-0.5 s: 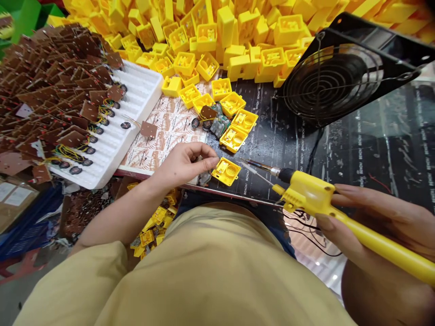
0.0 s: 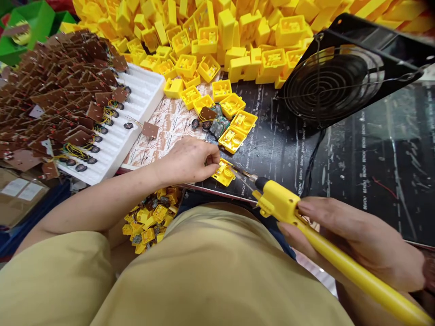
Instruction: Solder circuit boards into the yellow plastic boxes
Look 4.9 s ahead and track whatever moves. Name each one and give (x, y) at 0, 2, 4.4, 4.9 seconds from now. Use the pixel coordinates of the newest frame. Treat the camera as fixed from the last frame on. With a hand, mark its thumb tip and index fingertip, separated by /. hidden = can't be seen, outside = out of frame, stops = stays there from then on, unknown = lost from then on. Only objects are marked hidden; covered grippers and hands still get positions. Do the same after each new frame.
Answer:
bunch of yellow boxes with circuit boards: (225, 121) (225, 121) (117, 204) hidden
left hand: (212, 163)/(214, 166) (203, 178)/(205, 165) (117, 225)/(131, 215) unknown

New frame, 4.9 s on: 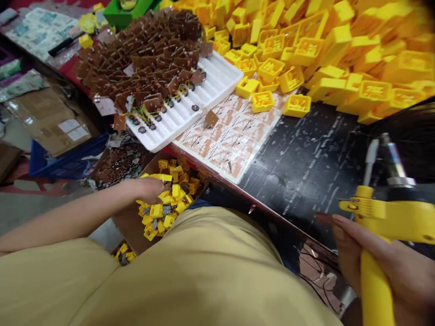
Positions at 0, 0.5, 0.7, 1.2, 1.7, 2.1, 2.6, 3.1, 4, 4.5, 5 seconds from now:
yellow soldering gun: hidden hidden (411, 232) (380, 146) (401, 155) (360, 184) (308, 160) (337, 165) (353, 183) (352, 174) (350, 162)
yellow plastic box: hidden hidden hidden (270, 131) (249, 145) (258, 155) (260, 159) (235, 133) (279, 166) (258, 159) (258, 159)
yellow plastic box: hidden hidden hidden (276, 152) (286, 182) (284, 178) (276, 176) (281, 166) stops
yellow plastic box: hidden hidden hidden (314, 136) (343, 170) (323, 196) (309, 187) (297, 178) (322, 199) (303, 186) (303, 186)
brown circuit board with wires: (211, 119) (211, 119) (211, 119) (211, 119) (211, 119) (211, 119) (211, 119) (211, 119) (211, 119) (212, 110) (283, 173)

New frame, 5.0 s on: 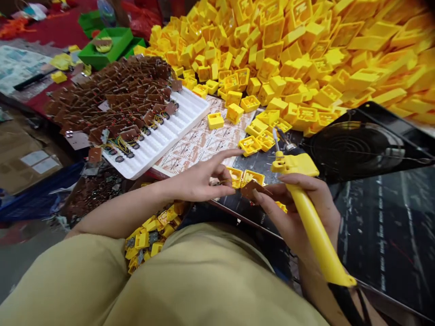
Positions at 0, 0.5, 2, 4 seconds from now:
yellow soldering gun: (296, 177) (289, 189) hidden (292, 225)
brown circuit board with wires: (251, 190) (244, 191) (216, 195) hidden
left hand: (239, 194)/(250, 160) (251, 171)/(250, 174) (236, 188)/(229, 184) (217, 175)/(219, 177)
right hand: (255, 196)/(275, 180) (246, 202)/(266, 194) unknown

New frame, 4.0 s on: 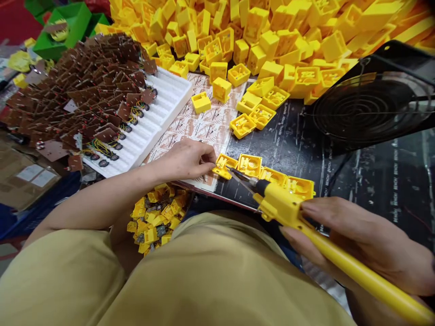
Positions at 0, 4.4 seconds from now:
yellow soldering gun: (291, 213) (336, 160)
left hand: (208, 165)/(211, 166) (257, 146)/(252, 146)
right hand: (288, 226)/(297, 211) (277, 181)/(276, 174)

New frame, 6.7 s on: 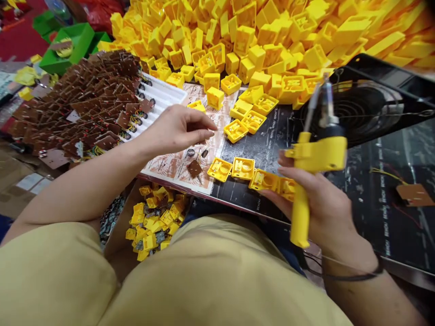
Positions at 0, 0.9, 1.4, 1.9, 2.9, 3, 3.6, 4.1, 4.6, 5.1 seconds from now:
yellow soldering gun: (309, 163) hidden hidden (317, 206) (334, 196) (328, 196) (335, 203) (310, 215) (297, 210) (316, 212)
left hand: (215, 140)/(217, 140) (239, 157)/(238, 158) (227, 140)/(222, 146) (233, 161)/(230, 162) (234, 161)/(228, 163) (235, 160)/(228, 161) (234, 164)/(229, 167) (232, 167)/(226, 172) stops

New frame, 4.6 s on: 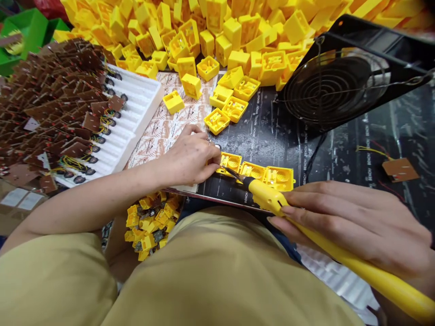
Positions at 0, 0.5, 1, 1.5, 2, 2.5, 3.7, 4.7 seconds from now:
yellow soldering gun: (277, 204) (298, 202) (306, 198) (434, 188) outside outside outside outside
yellow plastic box: (229, 164) (229, 164) (230, 165) (219, 162) (213, 168) stops
brown circuit board with wires: (400, 169) (400, 169) (400, 169) (400, 169) outside outside (355, 169) (353, 174)
left hand: (215, 163)/(212, 167) (213, 162)/(210, 167) (215, 161)/(212, 167) (219, 158)/(212, 162) (361, 159)/(357, 162) unknown
right hand: (276, 213)/(288, 218) (297, 217)/(307, 219) (293, 213)/(305, 210) unknown

